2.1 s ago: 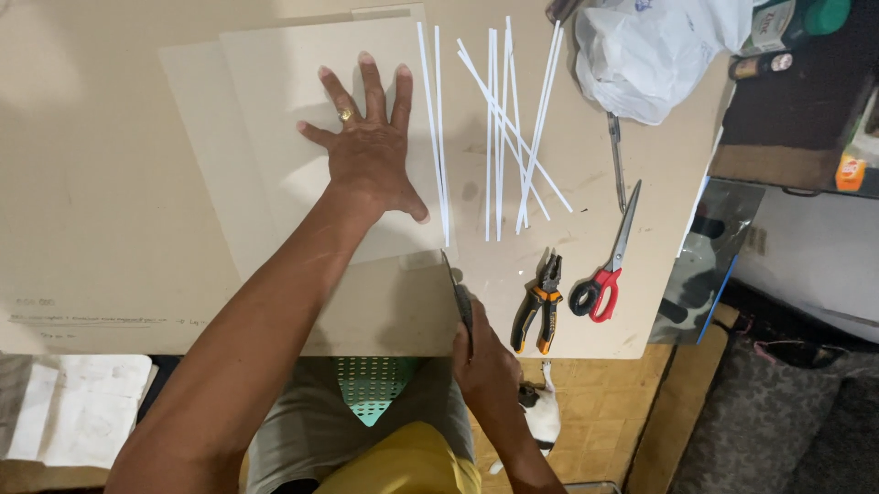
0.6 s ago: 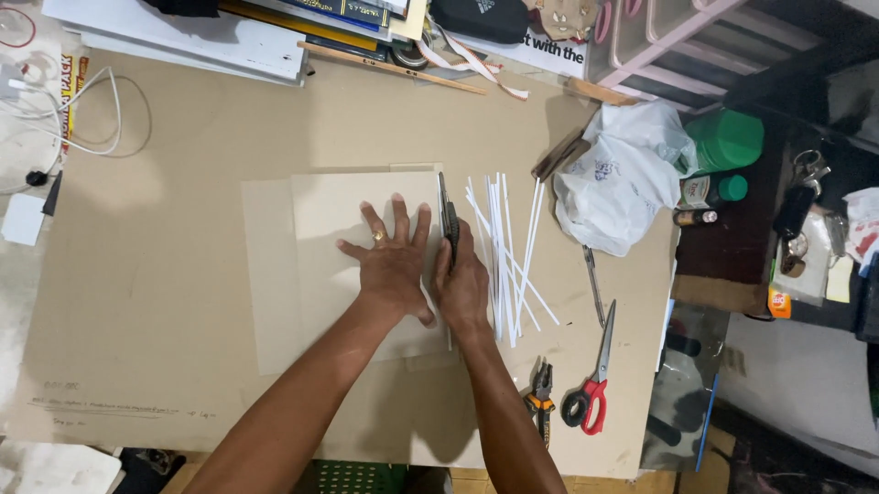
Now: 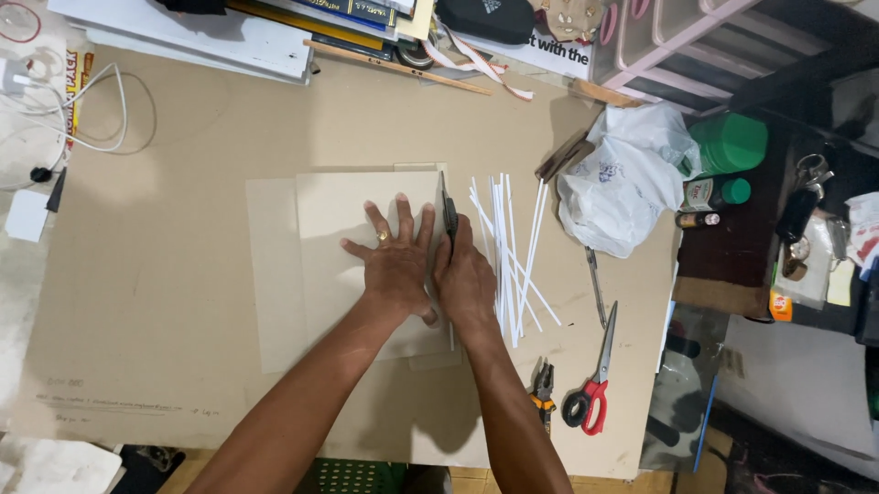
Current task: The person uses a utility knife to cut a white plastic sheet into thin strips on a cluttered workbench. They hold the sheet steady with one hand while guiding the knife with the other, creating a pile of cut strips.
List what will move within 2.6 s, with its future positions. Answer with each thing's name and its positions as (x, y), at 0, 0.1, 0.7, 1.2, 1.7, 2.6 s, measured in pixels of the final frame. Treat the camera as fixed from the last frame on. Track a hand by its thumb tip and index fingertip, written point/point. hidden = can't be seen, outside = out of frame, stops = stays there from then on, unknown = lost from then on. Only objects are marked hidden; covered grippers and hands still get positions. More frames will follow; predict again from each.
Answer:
utility knife: (449, 221) (450, 219) (454, 257) (458, 334) (462, 395) (498, 390)
right hand: (443, 239)/(457, 217) (444, 239)/(457, 218) (450, 276)/(464, 258) (454, 362)/(468, 336) (455, 425)/(465, 389) (484, 410)/(505, 391)

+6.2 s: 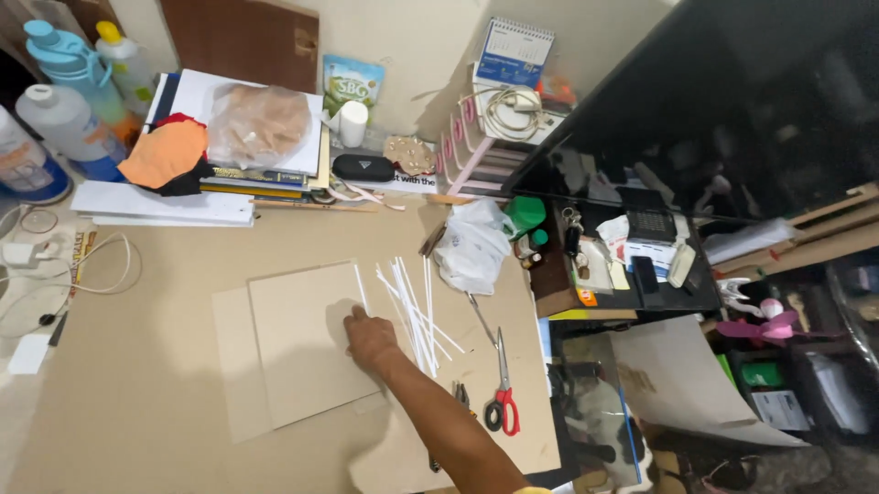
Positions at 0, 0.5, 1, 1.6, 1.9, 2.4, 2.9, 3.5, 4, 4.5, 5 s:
utility knife: (433, 453) (433, 453) (433, 453) (433, 453) (433, 453) (433, 453) (433, 453) (433, 453) (426, 407) (422, 363) (372, 290)
black smartphone: hidden hidden hidden (218, 412) (216, 414) (167, 419) (49, 433) (41, 445) stops
right hand: (352, 349)/(351, 326) (352, 348)/(353, 328) (352, 343)/(355, 318) (354, 348)/(353, 324) (352, 349)/(349, 323) (351, 350)/(349, 322) (356, 347)/(354, 324) (352, 351)/(349, 323) (423, 430)/(433, 407) (414, 379)/(412, 378) (372, 302)/(380, 283)

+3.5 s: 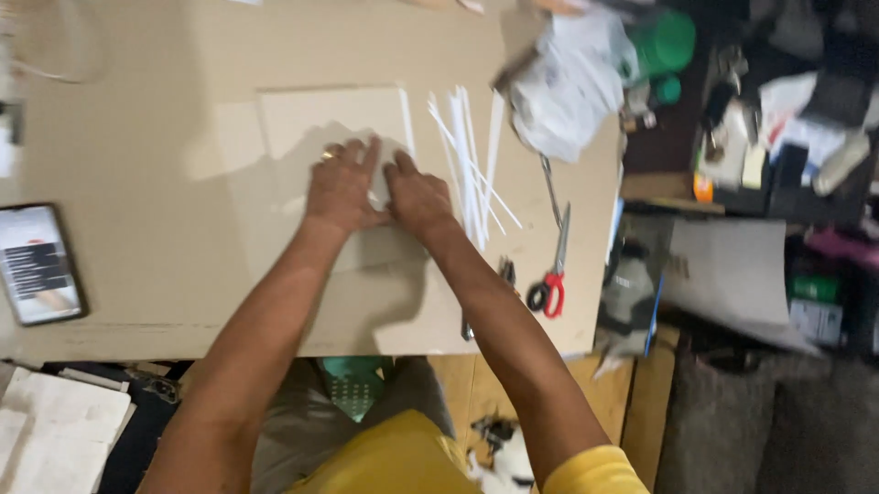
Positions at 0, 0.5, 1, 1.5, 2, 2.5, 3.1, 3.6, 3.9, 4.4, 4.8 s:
utility knife: (467, 321) (470, 285) (476, 240) (425, 135) (417, 129) (414, 128) (416, 150) (420, 177) (425, 212) (434, 282) (457, 283)
left hand: (386, 218)/(376, 143) (387, 228)/(374, 143) (390, 231)/(391, 138) (395, 229)/(391, 139) (394, 228)/(392, 140) (393, 231)/(391, 141) (392, 235)/(391, 140) (393, 235)/(390, 139) (397, 237)/(390, 138) stops
right hand: (391, 208)/(389, 171) (464, 310)/(478, 287) (464, 259)/(461, 254) (424, 152)/(436, 126) (417, 147)/(426, 118) (411, 146)/(422, 119) (417, 170)/(426, 141) (422, 198)/(431, 170) (429, 236)/(436, 206) (435, 305)/(443, 273) (453, 304)/(466, 276)

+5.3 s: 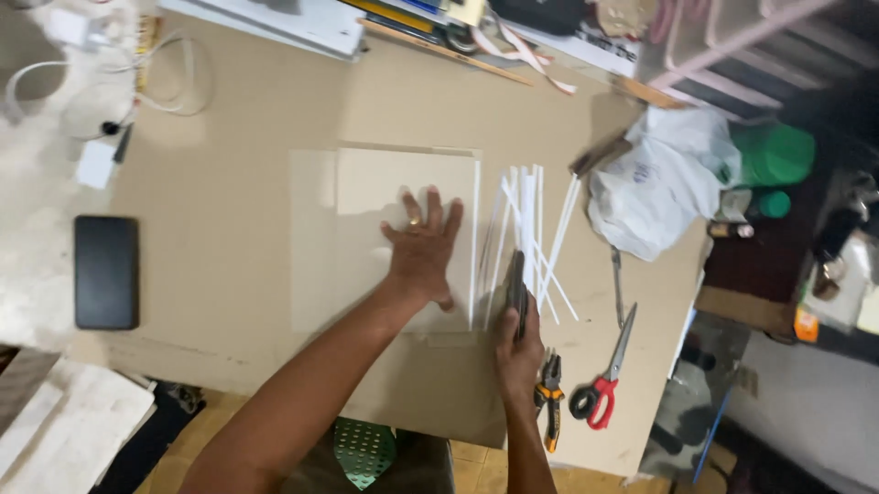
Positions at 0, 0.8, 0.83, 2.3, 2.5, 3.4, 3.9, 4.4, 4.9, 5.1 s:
utility knife: (518, 291) (483, 204) (483, 203) (484, 201) (482, 201) (482, 232) (477, 313) (473, 379) (488, 298) (510, 304)
thin white plastic strip: hidden hidden hidden hidden hidden hidden hidden (475, 243) (475, 243) (507, 244)
right hand: (506, 309)/(525, 286) (477, 226)/(496, 196) (477, 226)/(496, 196) (480, 220)/(499, 193) (479, 220)/(497, 194) (480, 252)/(491, 226) (476, 342)/(489, 310) (469, 406)/(484, 371) (487, 319)/(496, 290) (502, 320)/(511, 295)

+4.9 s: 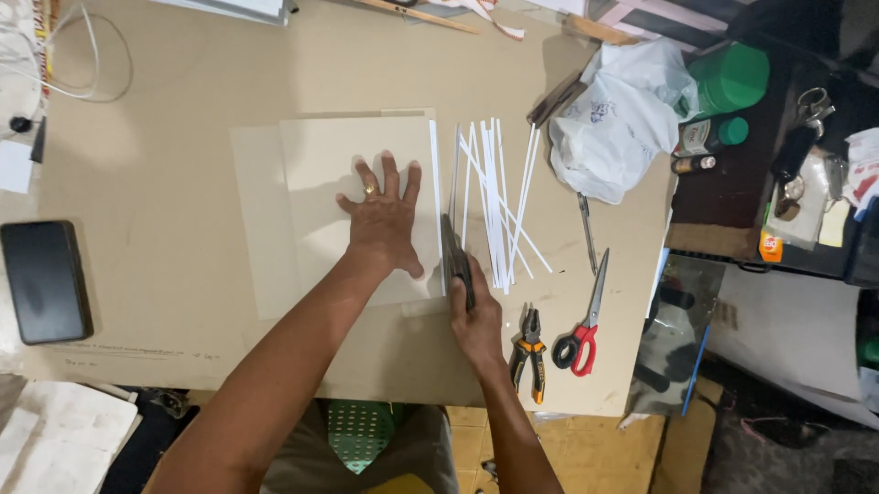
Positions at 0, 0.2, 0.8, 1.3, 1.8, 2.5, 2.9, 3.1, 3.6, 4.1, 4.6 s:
utility knife: (457, 261) (481, 264) (456, 262) (454, 198) (441, 167) (438, 163) (441, 193) (443, 222) (451, 306) (469, 347) (480, 268)
thin white plastic strip: (438, 207) (470, 204) hidden hidden hidden hidden hidden hidden hidden hidden hidden
thin white plastic strip: hidden hidden hidden hidden hidden hidden hidden hidden (437, 207) (437, 207) (472, 202)
right hand: (458, 282)/(464, 252) (474, 282)/(482, 256) (458, 278)/(465, 251) (447, 222)/(466, 192) (436, 186)/(453, 158) (436, 179)/(447, 151) (439, 215)/(450, 185) (444, 246)/(454, 217) (448, 333)/(461, 298) (462, 368)/(473, 334) (465, 288)/(479, 259)

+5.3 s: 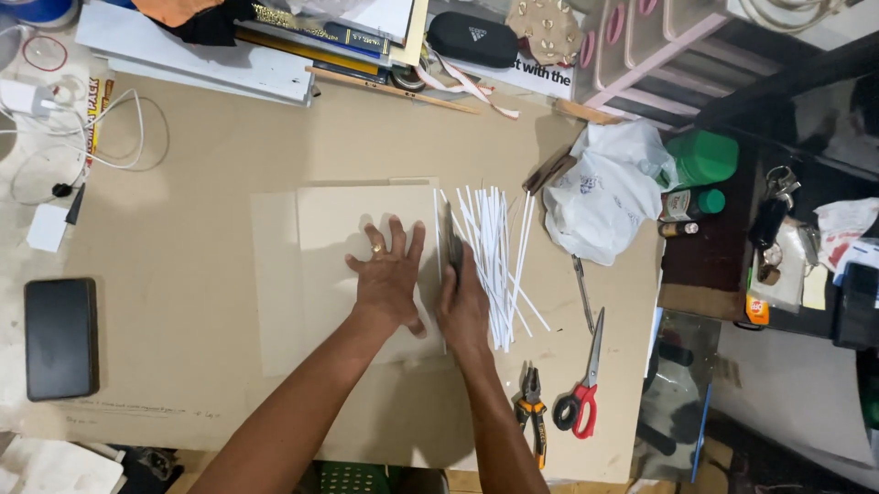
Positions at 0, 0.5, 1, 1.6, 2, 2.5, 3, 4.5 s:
utility knife: (453, 250) (443, 231) (442, 227) (442, 232) (440, 229) (439, 227) (441, 228) (451, 371)
left hand: (412, 336)/(418, 229) (403, 327)/(419, 228) (403, 332)/(418, 230) (409, 335)/(418, 229) (406, 332)/(419, 227) (396, 325)/(420, 229) (398, 325)/(420, 229) (418, 339)/(421, 225)
right hand: (447, 272)/(465, 244) (439, 250)/(454, 219) (435, 243)/(448, 220) (436, 252)/(449, 223) (437, 250)/(449, 223) (435, 243)/(447, 221) (441, 242)/(451, 224) (448, 399)/(460, 365)

